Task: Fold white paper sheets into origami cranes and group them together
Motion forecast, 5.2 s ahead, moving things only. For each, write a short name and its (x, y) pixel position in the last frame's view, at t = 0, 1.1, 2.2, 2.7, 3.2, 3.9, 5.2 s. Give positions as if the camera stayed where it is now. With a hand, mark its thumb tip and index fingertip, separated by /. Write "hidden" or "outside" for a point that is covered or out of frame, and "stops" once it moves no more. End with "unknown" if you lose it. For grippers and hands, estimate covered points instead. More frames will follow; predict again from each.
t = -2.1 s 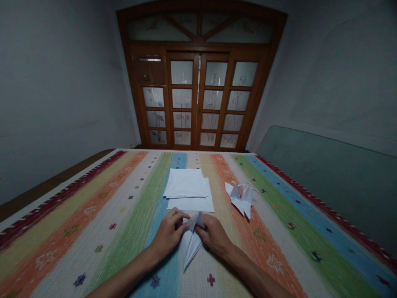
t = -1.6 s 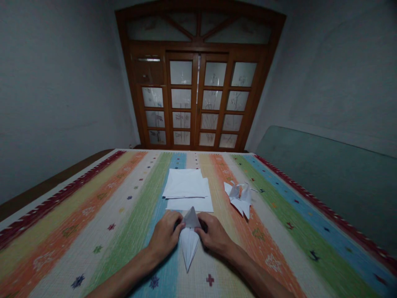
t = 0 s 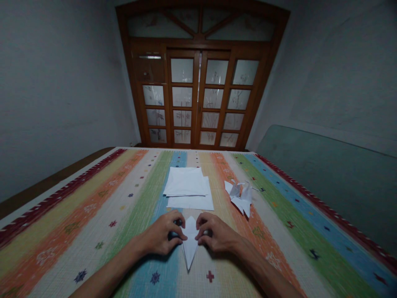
partly folded white origami paper: (190, 239) (190, 232) (190, 232) (190, 228) (189, 226) (190, 228) (192, 218)
left hand: (182, 243)/(188, 244) (180, 239)/(186, 235) (186, 225)/(187, 226) (183, 223)/(188, 211) (182, 221)/(181, 216) (183, 221)/(183, 218) (180, 214)/(186, 214)
right hand: (199, 243)/(195, 243) (200, 239)/(197, 243) (197, 219)/(195, 223) (198, 221)/(194, 210) (198, 220)/(197, 217) (198, 222)/(197, 219) (200, 212)/(195, 210)

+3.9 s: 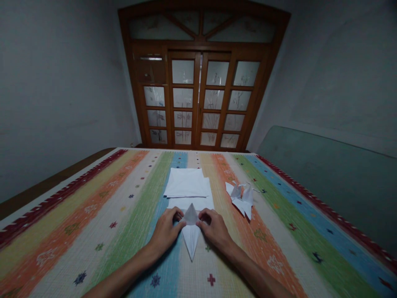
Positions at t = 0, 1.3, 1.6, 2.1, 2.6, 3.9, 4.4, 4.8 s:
partly folded white origami paper: (191, 230) (192, 220) (190, 225) stops
left hand: (184, 223)/(184, 219) (181, 216)/(187, 216) (177, 218)/(186, 219) (179, 226)/(189, 214) (178, 227)/(184, 206) (176, 228)/(188, 230) (176, 230)/(184, 236) (174, 230)/(186, 232)
right hand: (199, 223)/(198, 220) (201, 214)/(196, 211) (202, 222)/(195, 218) (202, 224)/(194, 224) (199, 222)/(195, 214) (203, 228)/(192, 228) (200, 228)/(195, 234) (200, 230)/(193, 231)

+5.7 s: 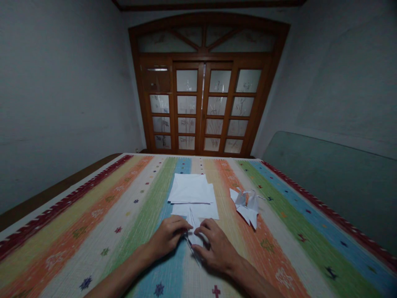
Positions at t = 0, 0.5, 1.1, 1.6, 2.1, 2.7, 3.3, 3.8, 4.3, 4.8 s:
partly folded white origami paper: (194, 234) (192, 234) (190, 235) (189, 234) (189, 237) (191, 238) (192, 243) (190, 242) (189, 240) (189, 237)
left hand: (184, 230)/(193, 231) (190, 237)/(195, 232) (186, 230)/(193, 222) (183, 223)/(186, 225) (186, 232)/(191, 224) (184, 226)/(189, 226) (184, 228)/(189, 230) (184, 236)/(186, 236) (185, 235)/(185, 237) (178, 229)/(179, 232)
right hand: (195, 248)/(194, 236) (199, 248)/(193, 239) (196, 246)/(189, 242) (195, 244)/(194, 249) (195, 244)/(194, 239) (197, 241)/(193, 224) (199, 236)/(192, 234) (196, 246)/(190, 240) (192, 254)/(187, 253) (195, 254)/(188, 247)

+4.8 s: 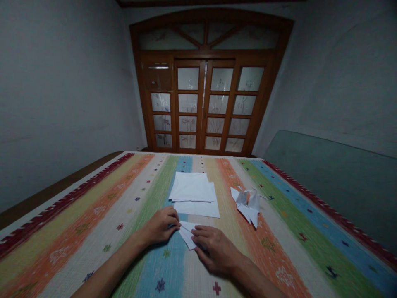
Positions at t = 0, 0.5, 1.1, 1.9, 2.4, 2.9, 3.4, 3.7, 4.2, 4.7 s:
partly folded white origami paper: (190, 234) (192, 232) (191, 232) (193, 226) (193, 224) (195, 229) stops
left hand: (179, 226)/(181, 230) (178, 226)/(180, 228) (178, 227)/(182, 226) (180, 217)/(183, 219) (182, 214)/(184, 219) (185, 221)/(184, 226) (184, 226)/(183, 226) (183, 229)/(185, 223) (184, 225)/(186, 223) (183, 223)/(183, 225)
right hand: (196, 251)/(189, 245) (204, 248)/(192, 239) (201, 246)/(192, 237) (197, 235)/(193, 225) (203, 232)/(193, 230) (200, 228)/(198, 230) (203, 232)/(200, 221) (200, 224)/(201, 227) (202, 225)/(199, 221) (203, 224)/(198, 225)

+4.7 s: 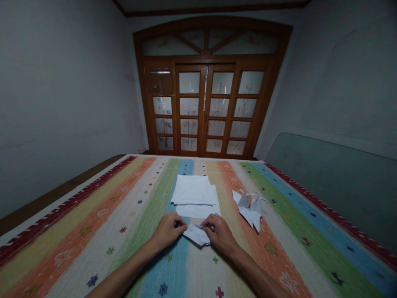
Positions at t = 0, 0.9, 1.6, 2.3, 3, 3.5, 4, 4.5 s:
left hand: (186, 227)/(186, 228) (193, 240)/(195, 235) (188, 231)/(195, 232) (190, 237)/(193, 237) (194, 236)/(197, 235) (194, 237)/(199, 240) (198, 239)/(201, 243) (198, 241)/(202, 241)
right hand: (205, 227)/(201, 229) (198, 251)/(198, 237) (203, 237)/(199, 236) (207, 241)/(198, 235) (204, 245)/(197, 239) (203, 244)/(202, 243) (205, 234)/(200, 236) (205, 237)/(200, 233)

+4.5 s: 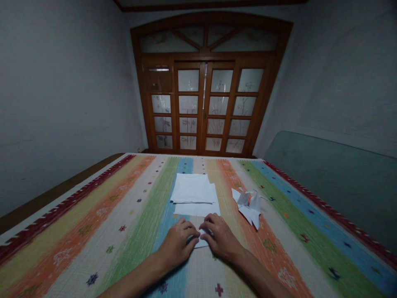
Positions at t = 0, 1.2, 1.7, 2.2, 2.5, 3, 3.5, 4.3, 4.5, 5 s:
partly folded white origami paper: (201, 238) (198, 228) (199, 230) (199, 235) (198, 234) (200, 237) (197, 236) (196, 235) (197, 232) (198, 226)
left hand: (197, 239)/(201, 239) (189, 232)/(199, 229) (195, 236)/(200, 235) (196, 239)/(200, 232) (194, 235)/(200, 227) (193, 233)/(196, 236) (185, 229)/(190, 232) (190, 233)/(192, 231) (191, 232)/(194, 232) (200, 233)/(195, 227)
right hand: (204, 235)/(199, 230) (205, 230)/(202, 235) (204, 238)/(201, 240) (205, 235)/(200, 235) (204, 231)/(199, 231) (203, 232)/(199, 231) (205, 233)/(200, 229) (203, 230)/(198, 232) (203, 228)/(199, 224) (203, 221)/(207, 206)

